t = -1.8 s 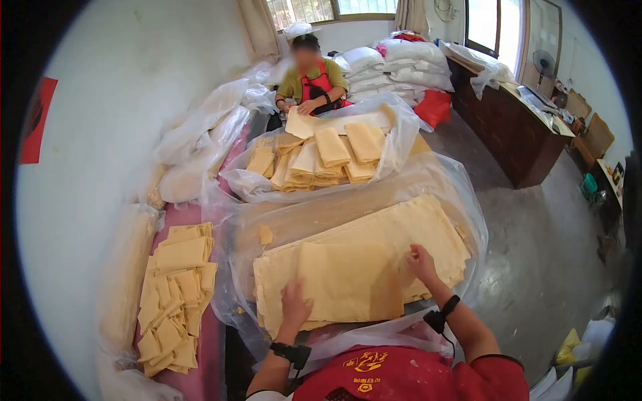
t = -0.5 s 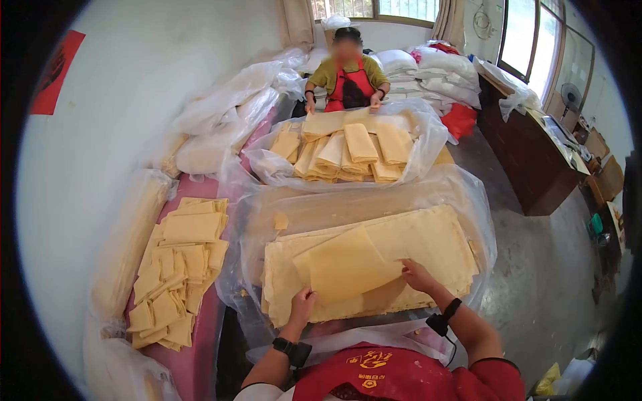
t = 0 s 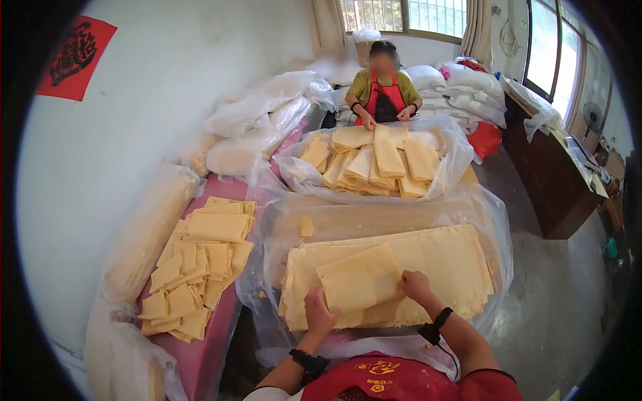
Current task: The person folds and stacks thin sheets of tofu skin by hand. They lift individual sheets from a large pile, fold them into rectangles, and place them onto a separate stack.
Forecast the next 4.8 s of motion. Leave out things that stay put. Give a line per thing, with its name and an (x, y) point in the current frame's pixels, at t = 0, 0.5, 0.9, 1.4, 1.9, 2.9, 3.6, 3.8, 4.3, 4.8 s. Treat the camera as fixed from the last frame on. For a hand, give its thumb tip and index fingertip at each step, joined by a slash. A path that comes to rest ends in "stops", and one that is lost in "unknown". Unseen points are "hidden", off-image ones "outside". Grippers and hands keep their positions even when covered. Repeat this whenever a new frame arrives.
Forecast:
thin yellow tofu skin sheet: (359, 279) (358, 280) (361, 293) (364, 292) (355, 292) (221, 225) stops
thin yellow tofu skin sheet: (431, 259) (431, 259) (431, 259) (431, 259) (431, 259) (383, 277) (380, 279) (380, 280) (389, 269) (471, 242)
left hand: (338, 307)/(329, 297) (350, 318)/(349, 304) (333, 298)/(332, 294) (365, 300)/(365, 279) (351, 293)/(346, 278) (302, 314)/(292, 305) (321, 303)/(308, 292) (313, 308)/(299, 295) (325, 300)/(319, 277) (356, 307)/(357, 281)
right hand: (401, 282)/(404, 281) (392, 296)/(391, 279) (390, 286)/(395, 285) (385, 280)/(388, 271) (366, 298)/(367, 277) (355, 323)/(352, 304) (331, 306)/(333, 306) (340, 296)/(340, 298) (392, 286)/(388, 285) (500, 218)/(495, 212)

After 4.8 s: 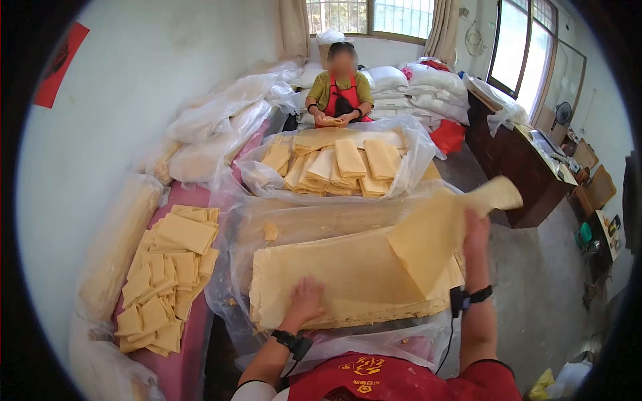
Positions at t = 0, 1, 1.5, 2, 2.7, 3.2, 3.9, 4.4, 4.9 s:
thin yellow tofu skin sheet: (436, 236) (366, 251) (366, 265) (371, 238) (386, 259) (387, 256) (385, 225) (365, 270) (359, 265)
left hand: (327, 307)/(325, 282) (354, 269)/(352, 248) (376, 245)/(370, 245) (399, 221)/(394, 218) (374, 287)/(374, 268) (414, 278)/(422, 267) (389, 261)/(400, 253) (330, 284)/(331, 268) (329, 294)/(326, 276)
right hand: (464, 210)/(458, 205) (370, 308)/(368, 293) (380, 291)/(382, 272) (401, 275)/(408, 262) (403, 279)/(407, 265) (412, 275)/(414, 263) (408, 275)/(415, 258) (422, 265)/(421, 261) (394, 243)/(395, 240)

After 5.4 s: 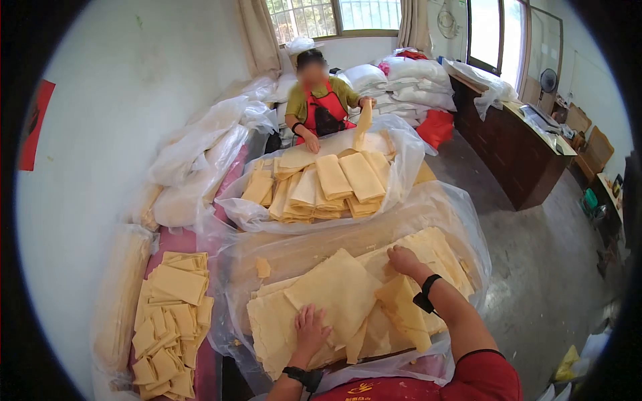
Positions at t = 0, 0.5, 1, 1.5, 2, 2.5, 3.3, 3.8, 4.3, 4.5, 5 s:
thin yellow tofu skin sheet: (351, 299) (351, 299) (356, 305) (316, 301) (344, 312) (344, 315) (330, 313) (327, 314) (331, 337) (332, 334) (335, 332)
left hand: (330, 328)/(323, 311) (328, 329)/(323, 312) (302, 299)/(301, 300) (237, 285)/(245, 282) (363, 346)/(373, 336) (362, 349)/(374, 338) (321, 348)/(316, 342) (316, 346)/(312, 344) (319, 363)/(317, 356) (309, 347)/(307, 342) (343, 341)/(341, 323)
right hand: (392, 260)/(393, 255) (466, 249)/(471, 249) (415, 338)/(425, 312) (412, 306)/(406, 304) (384, 330)/(378, 330) (399, 313)/(386, 319) (351, 357)/(345, 338) (355, 331)/(342, 322) (362, 349)/(358, 343) (360, 326)/(363, 321) (350, 317)/(351, 305)

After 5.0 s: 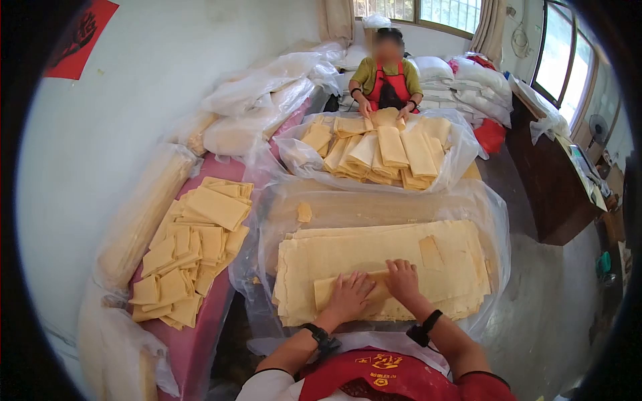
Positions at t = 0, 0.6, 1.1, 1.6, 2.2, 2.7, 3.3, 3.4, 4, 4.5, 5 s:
thin yellow tofu skin sheet: (363, 290) (352, 289) (235, 209) (193, 212) stops
thin yellow tofu skin sheet: (381, 253) (381, 253) (381, 253) (381, 253) (384, 267) (389, 266) (391, 272) (390, 273) (390, 272) (391, 274) (399, 268)
left hand: (368, 300)/(373, 282) (336, 289)/(334, 274) (235, 251)/(234, 250) (315, 285)/(307, 281) (322, 270)/(319, 271) (324, 292)/(321, 289) (324, 264)/(325, 258) (322, 267)/(324, 261) (329, 295)/(325, 302) (319, 283)/(322, 280) (364, 296)/(362, 268)
right hand: (382, 278)/(386, 267) (369, 303)/(374, 277) (389, 298)/(394, 278) (368, 317)/(368, 296) (365, 316)/(367, 292) (339, 317)/(340, 292) (339, 321)/(341, 292) (340, 321)/(341, 292) (338, 315)/(343, 292) (373, 278)/(371, 276) (408, 278)/(404, 274)

